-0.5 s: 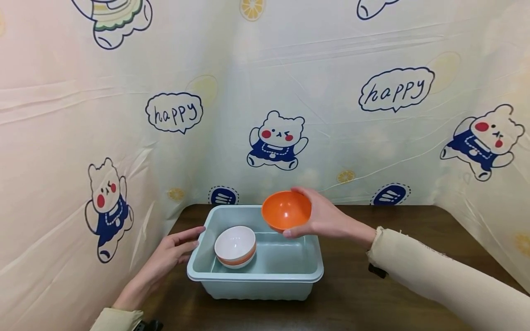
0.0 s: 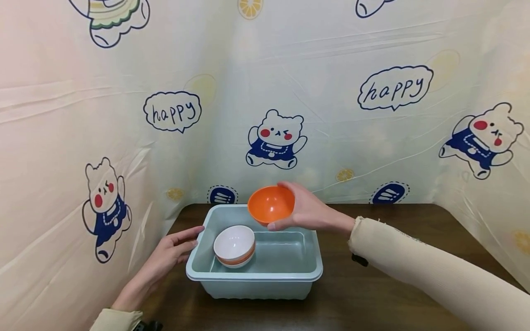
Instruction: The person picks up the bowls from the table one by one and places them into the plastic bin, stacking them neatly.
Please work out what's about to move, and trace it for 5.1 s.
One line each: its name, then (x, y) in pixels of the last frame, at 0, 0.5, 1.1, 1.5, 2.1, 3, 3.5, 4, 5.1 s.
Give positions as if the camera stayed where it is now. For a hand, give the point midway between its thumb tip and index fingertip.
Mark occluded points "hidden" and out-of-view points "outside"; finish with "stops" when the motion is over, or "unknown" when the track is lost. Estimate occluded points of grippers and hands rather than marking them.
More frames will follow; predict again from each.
orange plastic bowl: (272, 205) (259, 206) (241, 212) (235, 213) (231, 221) (230, 231) (230, 237) stops
right hand: (264, 204) (251, 204) (233, 210) (228, 211) (223, 220) (222, 230) (223, 235) stops

